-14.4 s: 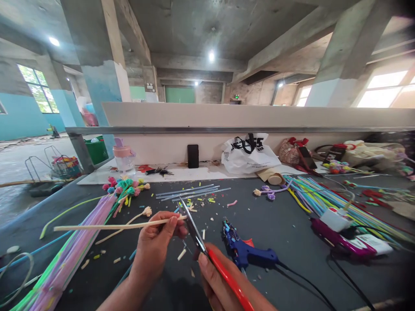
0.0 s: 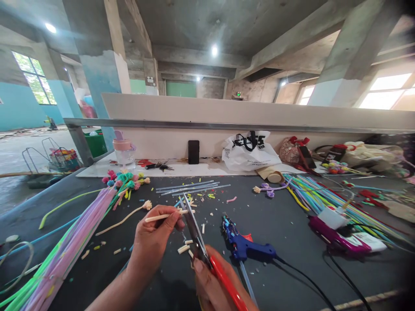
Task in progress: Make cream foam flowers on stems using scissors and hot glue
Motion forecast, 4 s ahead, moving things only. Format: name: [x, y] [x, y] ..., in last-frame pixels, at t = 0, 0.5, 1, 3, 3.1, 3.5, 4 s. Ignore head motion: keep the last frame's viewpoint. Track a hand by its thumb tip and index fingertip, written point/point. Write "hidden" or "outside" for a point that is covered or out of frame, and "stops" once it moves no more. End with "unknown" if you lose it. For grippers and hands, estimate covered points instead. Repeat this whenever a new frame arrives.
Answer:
cream foam strip: [165, 216] [163, 214] [174, 211] [179, 214] stops

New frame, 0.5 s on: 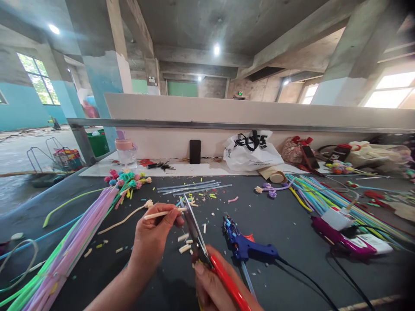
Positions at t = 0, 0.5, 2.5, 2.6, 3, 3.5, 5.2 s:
cream foam strip: [164, 213] [175, 211] [180, 214] [181, 214] [181, 214] [180, 214] [184, 213]
right hand: [196, 263]/[191, 267] [200, 255]/[194, 264] [194, 264]/[193, 262] unknown

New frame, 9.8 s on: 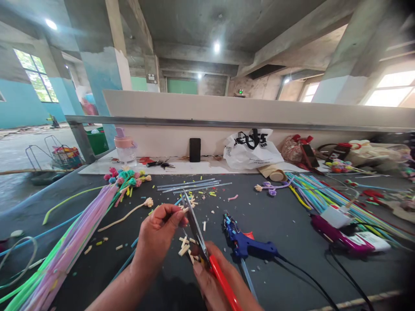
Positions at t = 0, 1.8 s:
cream foam strip: [185, 211] [177, 216]
left hand: [182, 211]/[182, 214] [172, 212]/[177, 214]
right hand: [195, 262]/[191, 257] [196, 253]/[192, 259]

